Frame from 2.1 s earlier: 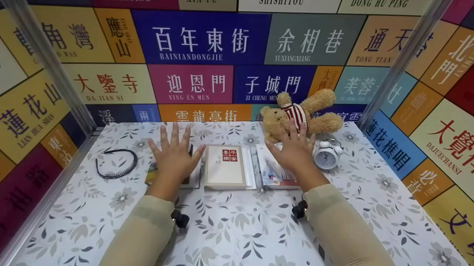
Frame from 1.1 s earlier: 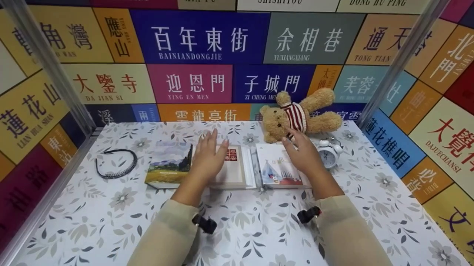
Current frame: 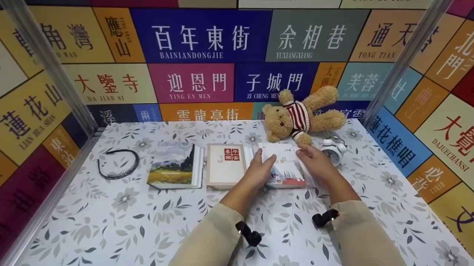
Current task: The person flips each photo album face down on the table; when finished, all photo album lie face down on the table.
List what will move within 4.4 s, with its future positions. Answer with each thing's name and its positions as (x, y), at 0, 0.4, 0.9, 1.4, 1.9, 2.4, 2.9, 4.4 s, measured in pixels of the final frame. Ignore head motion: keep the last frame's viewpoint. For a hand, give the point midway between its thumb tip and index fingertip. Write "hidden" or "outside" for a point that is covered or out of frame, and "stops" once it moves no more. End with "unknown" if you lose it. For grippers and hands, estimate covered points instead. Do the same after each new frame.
white photo album with blue-grey spine: (283, 166) (283, 165) (283, 163) (282, 160) (282, 157) (282, 154) (286, 154) (285, 162)
left hand: (271, 147) (272, 151) (272, 152) (273, 149) (277, 147) (280, 143) (287, 148) (289, 173)
right hand: (302, 144) (298, 148) (295, 150) (292, 151) (286, 148) (287, 138) (296, 132) (303, 147)

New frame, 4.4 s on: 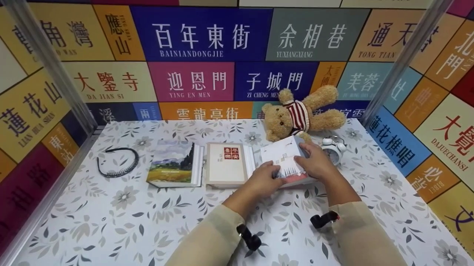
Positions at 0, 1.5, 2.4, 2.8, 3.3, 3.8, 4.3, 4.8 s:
left hand: (288, 171) (246, 139) (215, 143) (218, 148) (217, 151) (217, 149) (217, 143) (222, 137)
right hand: (302, 146) (273, 138) (245, 139) (244, 145) (241, 150) (236, 158) (236, 154) (233, 141)

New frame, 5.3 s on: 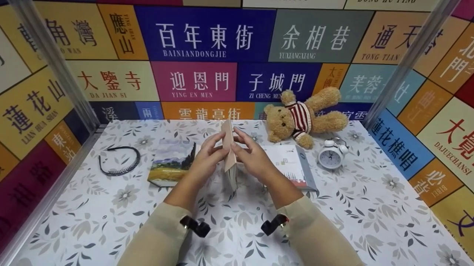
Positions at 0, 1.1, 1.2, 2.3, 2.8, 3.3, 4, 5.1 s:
beige photo album with red characters: (230, 157) (235, 158) (235, 158) (236, 163) stops
left hand: (231, 136) (233, 144) (234, 145) (236, 163) (234, 164) (230, 160) (184, 140) (165, 152)
right hand: (238, 133) (246, 136) (246, 136) (250, 147) (249, 150) (244, 149) (207, 146) (191, 154)

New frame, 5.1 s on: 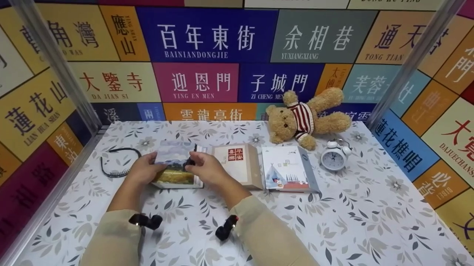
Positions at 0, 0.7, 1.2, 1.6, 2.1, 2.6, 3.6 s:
photo album with landscape painting cover: (177, 164) (178, 158) (179, 157) (184, 157) (185, 157) (187, 162) (185, 169)
left hand: (166, 153) (168, 139) (179, 138) (187, 140) (186, 140) (190, 153) (190, 161)
right hand: (192, 156) (190, 151) (190, 140) (193, 138) (197, 140) (202, 146) (206, 154)

